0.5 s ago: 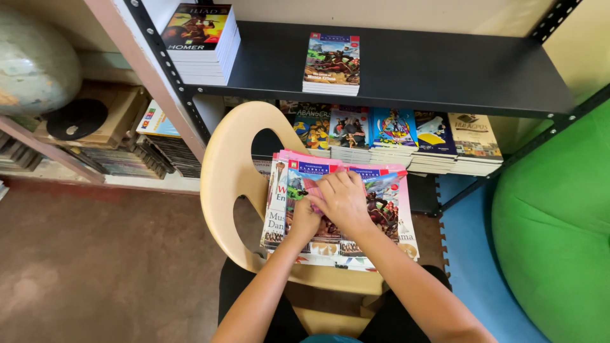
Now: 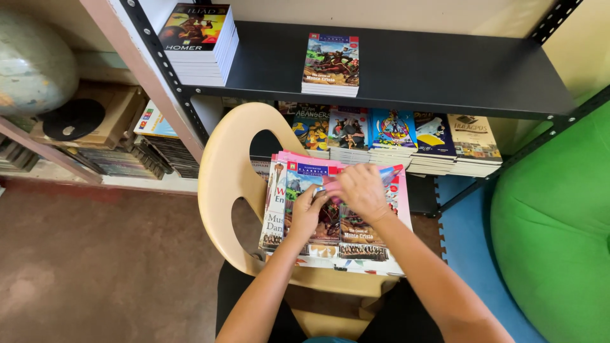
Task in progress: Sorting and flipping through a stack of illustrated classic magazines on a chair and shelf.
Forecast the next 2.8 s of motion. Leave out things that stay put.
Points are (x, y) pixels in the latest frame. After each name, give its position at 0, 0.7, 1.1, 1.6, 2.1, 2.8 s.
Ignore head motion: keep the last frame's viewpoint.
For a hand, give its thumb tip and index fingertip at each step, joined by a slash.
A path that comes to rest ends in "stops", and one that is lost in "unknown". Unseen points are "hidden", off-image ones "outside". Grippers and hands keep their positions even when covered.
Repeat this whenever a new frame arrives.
Monte Cristo illustrated classic book: (364, 185) (351, 185) (355, 186) (363, 181) (357, 190) (358, 196)
pink cleaning cloth: (331, 185) (395, 182) (401, 164) (327, 180) (334, 180) (380, 174)
left hand: (327, 199)/(330, 197) (325, 194)/(326, 187) (329, 198)/(327, 192) (347, 198)/(349, 194) (341, 196)/(343, 190) (342, 195)/(342, 188)
right hand: (326, 196)/(340, 179) (392, 180)/(393, 181) (403, 157)/(401, 163) (321, 188)/(330, 172) (328, 190)/(340, 173) (371, 176)/(379, 169)

